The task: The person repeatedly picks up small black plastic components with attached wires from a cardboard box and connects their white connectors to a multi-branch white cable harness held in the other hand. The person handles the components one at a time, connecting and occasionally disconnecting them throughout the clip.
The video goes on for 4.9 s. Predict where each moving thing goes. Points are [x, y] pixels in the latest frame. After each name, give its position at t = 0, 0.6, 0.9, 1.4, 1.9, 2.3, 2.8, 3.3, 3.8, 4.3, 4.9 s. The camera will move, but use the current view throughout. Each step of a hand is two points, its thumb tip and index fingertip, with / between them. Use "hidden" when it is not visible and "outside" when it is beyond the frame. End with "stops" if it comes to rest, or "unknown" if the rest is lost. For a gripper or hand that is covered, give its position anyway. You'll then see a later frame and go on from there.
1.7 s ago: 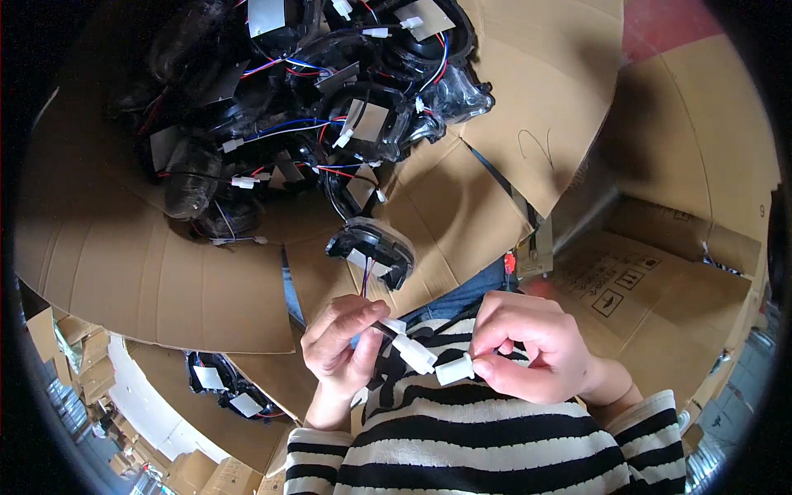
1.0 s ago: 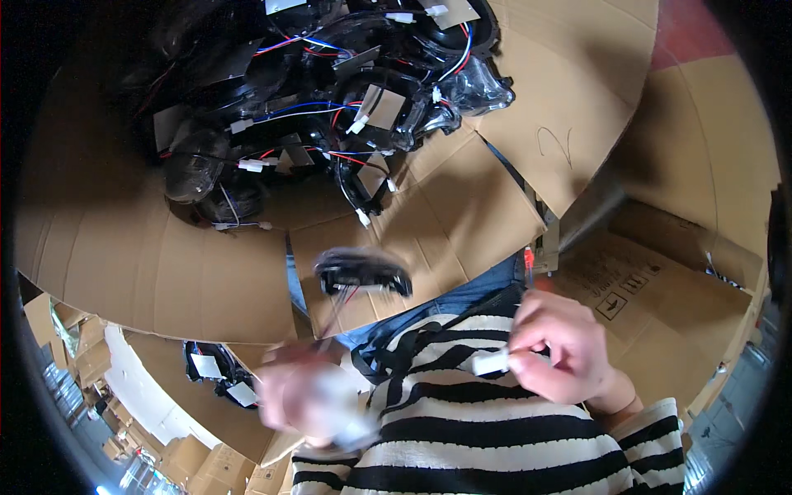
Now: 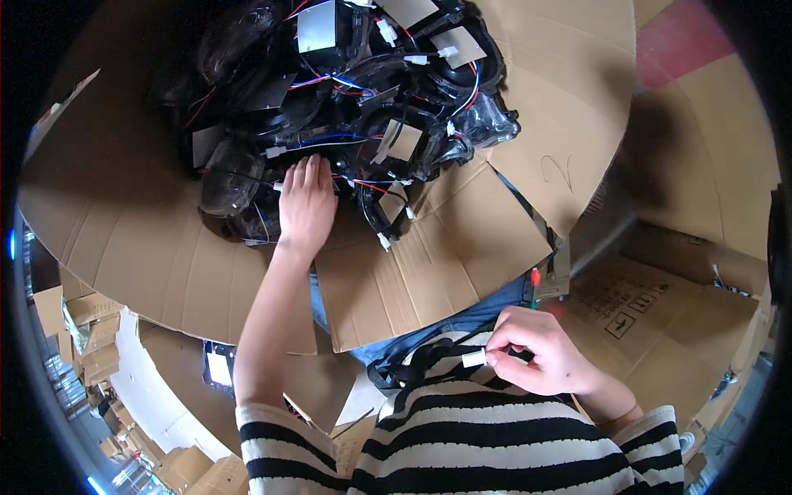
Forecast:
white test connector with lead: [474, 359] [461, 360] [469, 356] [487, 343] [469, 321] [484, 301] [511, 320] [516, 321] [502, 332] [501, 347] [506, 323]
black lamp with wires: [231, 181] [337, 249] [443, 260] [426, 267] [429, 262] [426, 256] [419, 253] [421, 246] [450, 260] [414, 259] [418, 280]
left hand: [327, 187]/[323, 164] [326, 271]/[336, 255] [418, 328]/[438, 329] [427, 345]/[437, 344] [426, 318]/[434, 333] [442, 323]/[447, 318] [431, 311]/[442, 298] [446, 291]/[445, 289] [459, 316]/[467, 304] [454, 325]/[458, 311] [410, 336]/[411, 325]
right hand: [489, 363]/[498, 355] [476, 362]/[485, 354] [486, 358]/[493, 351] [501, 347]/[511, 338] [489, 319]/[495, 315] [501, 304]/[506, 300] [528, 322]/[528, 321] [534, 323]/[532, 323] [521, 340]/[522, 336] [514, 353]/[517, 349] [523, 329]/[525, 329]

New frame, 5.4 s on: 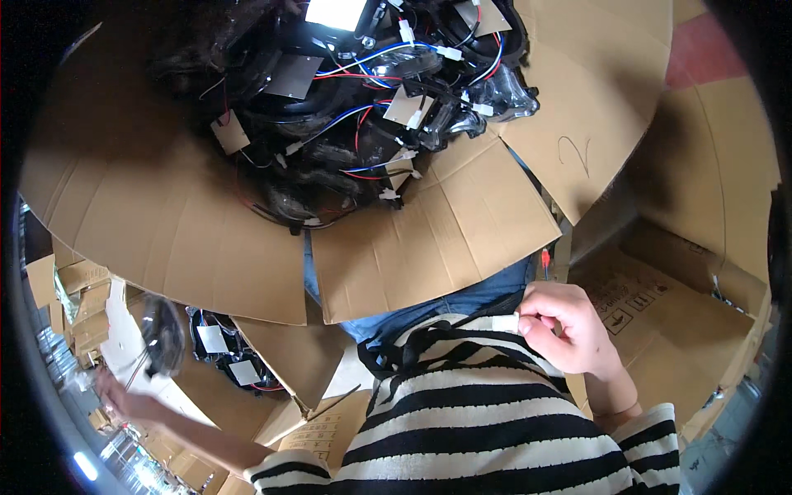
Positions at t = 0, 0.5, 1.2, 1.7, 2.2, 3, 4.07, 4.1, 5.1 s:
white test connector with lead: [505, 324] [485, 324] [468, 325] [461, 333] [486, 345] [472, 330] [509, 323] [508, 321] [499, 334]
black lamp with wires: [231, 132] [231, 132] [232, 128] [280, 236] [453, 261] [453, 269] [441, 249] [441, 247] hidden
left hand: [132, 358]/[125, 352] [262, 226]/[268, 206] [243, 174]/[246, 172] [261, 196]/[284, 188] [427, 372]/[440, 369] [446, 347]/[440, 358] [422, 322]/[431, 313] [422, 320]/[433, 311] [210, 291]/[195, 278]
right hand: [520, 328]/[525, 327] [502, 327]/[506, 325] [487, 331]/[490, 328] [481, 339]/[485, 335] [508, 342]/[507, 339] [493, 333]/[506, 328] [530, 326]/[538, 320] [528, 324]/[537, 318] [515, 337]/[521, 332]

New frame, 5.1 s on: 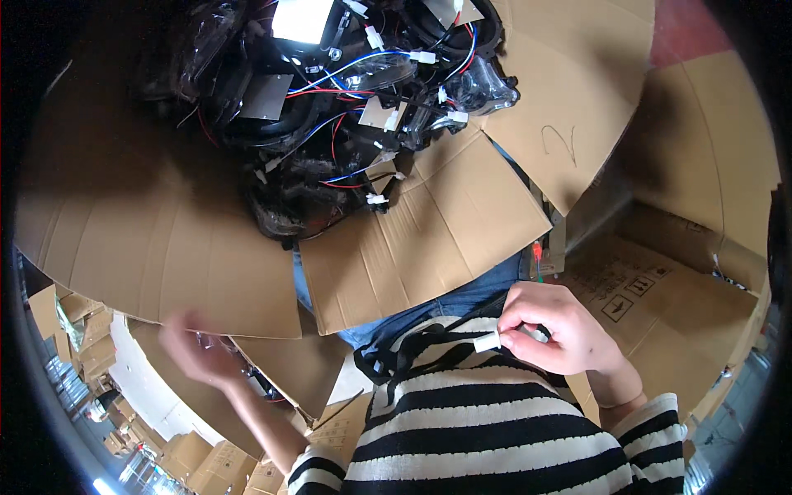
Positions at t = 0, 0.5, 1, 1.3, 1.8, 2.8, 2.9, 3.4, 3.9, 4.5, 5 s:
white test connector with lead: [488, 342] [479, 347] [465, 352] [458, 343] [444, 340] [508, 327] [505, 341] [490, 349] [486, 321] [497, 329] [478, 332]
black lamp with wires: [312, 177] [320, 173] [325, 191] [335, 205] [398, 249] [394, 253] [392, 251] [413, 252] [404, 248] [164, 378] [218, 364]
left hand: [202, 317]/[186, 306] [342, 171]/[341, 165] [328, 198]/[324, 179] [346, 268]/[355, 232] [410, 324]/[425, 288] [397, 327]/[416, 314] [394, 329]/[411, 318] [398, 322]/[412, 317] [401, 323]/[416, 313] [129, 381]/[124, 378] [259, 310]/[250, 296]
right hand: [505, 343]/[510, 337] [496, 350]/[502, 341] [482, 353]/[488, 345] [478, 349]/[484, 338] [467, 348]/[478, 339] [525, 328]/[530, 325] [524, 341]/[526, 337] [511, 349]/[515, 346] [507, 323]/[514, 319] [516, 329]/[524, 326] [495, 334]/[504, 328]

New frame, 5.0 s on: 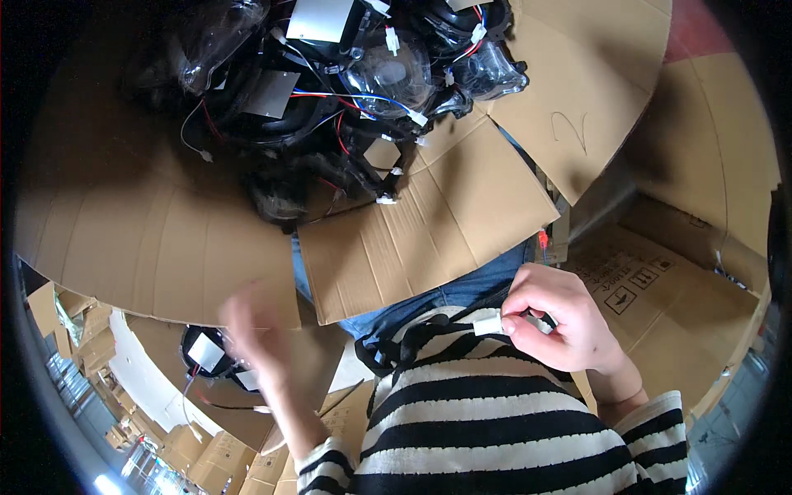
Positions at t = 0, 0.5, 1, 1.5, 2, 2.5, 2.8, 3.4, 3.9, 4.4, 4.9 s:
white test connector with lead: [488, 325] [480, 335] [438, 325] [446, 330] [489, 316] [507, 352] [504, 330] [505, 330] [488, 331] [499, 327] [484, 336]
black lamp with wires: [278, 198] [282, 198] [405, 232] [417, 238] [407, 238] [413, 236] [412, 236] [188, 390] [226, 362] hidden hidden
black lamp with wires: [269, 100] [269, 100] [269, 100] [269, 100] [269, 100] [269, 100] [269, 100] [269, 100] [269, 100] [268, 87] [342, 188]
left hand: [257, 301]/[248, 286] [346, 225]/[340, 216] [382, 319]/[400, 310] [392, 340]/[409, 346] [403, 325]/[419, 311] [406, 343]/[421, 336] [409, 346]/[424, 339] [117, 439]/[111, 429] [303, 244]/[303, 231] [304, 100]/[308, 87] [282, 172]/[300, 170]
right hand: [506, 328]/[515, 322] [499, 334]/[505, 330] [458, 327]/[464, 319] [468, 330]/[477, 319] [506, 319]/[516, 313] [528, 349]/[538, 340] [526, 330]/[537, 325] [528, 325]/[528, 325] [507, 330]/[515, 325] [515, 328]/[525, 319] [503, 338]/[510, 329]

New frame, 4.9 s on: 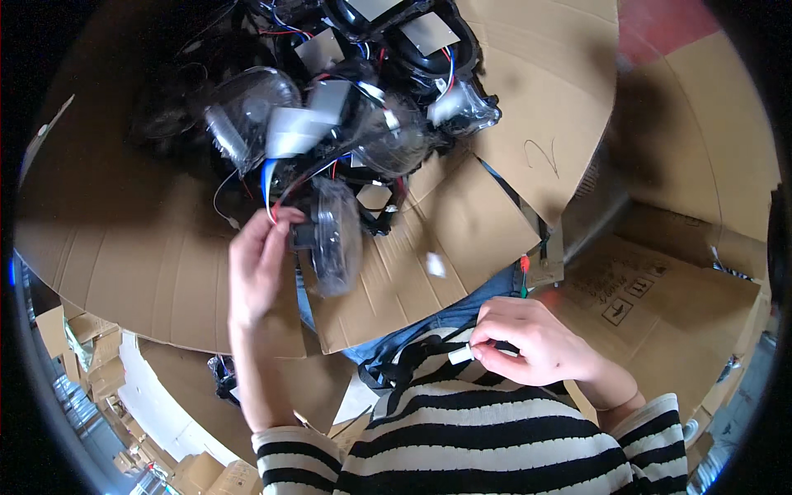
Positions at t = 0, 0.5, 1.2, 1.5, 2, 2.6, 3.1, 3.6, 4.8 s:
white test connector with lead: [460, 355] [461, 358] [461, 344] [452, 315] [500, 341] [489, 323] [519, 321] [503, 317] [468, 294]
black lamp with wires: [330, 235] [393, 298] [399, 281] [407, 275] [400, 269] [394, 271] [259, 392] hidden hidden
black lamp with wires: [389, 134] [389, 134] [389, 134] [389, 134] [389, 134] [389, 134] [389, 134] [389, 134] [428, 211]
left hand: [281, 222]/[296, 220] [393, 306]/[414, 287] [411, 331]/[409, 312] [407, 320]/[409, 303] [397, 327]/[405, 312] [399, 337]/[406, 327] [195, 449]/[181, 436] [233, 360]/[223, 350] [428, 271]/[445, 247]
right hand: [479, 356]/[484, 348] [480, 360]/[485, 352] [478, 346]/[480, 344] [470, 318]/[474, 319] [518, 341]/[519, 336] [509, 326]/[517, 324] [537, 322]/[539, 320] [518, 320]/[524, 316] [484, 300]/[490, 297]

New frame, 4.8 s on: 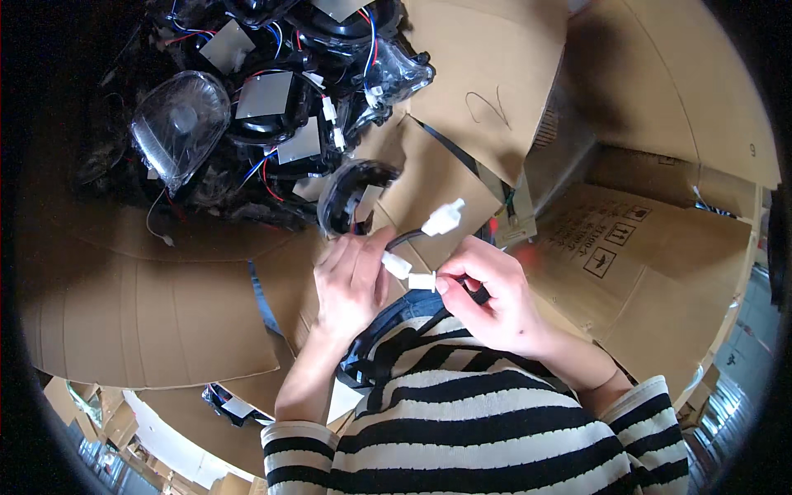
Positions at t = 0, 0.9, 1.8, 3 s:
white test connector with lead: [422, 282] [431, 272] [486, 301] [478, 303]
left hand: [377, 260]/[389, 231] [387, 265]/[400, 227] [408, 294]/[412, 277] [408, 315]/[416, 292]
right hand: [442, 286]/[448, 282] [450, 277]/[463, 274] [506, 300]/[506, 300] [500, 303]/[506, 302]

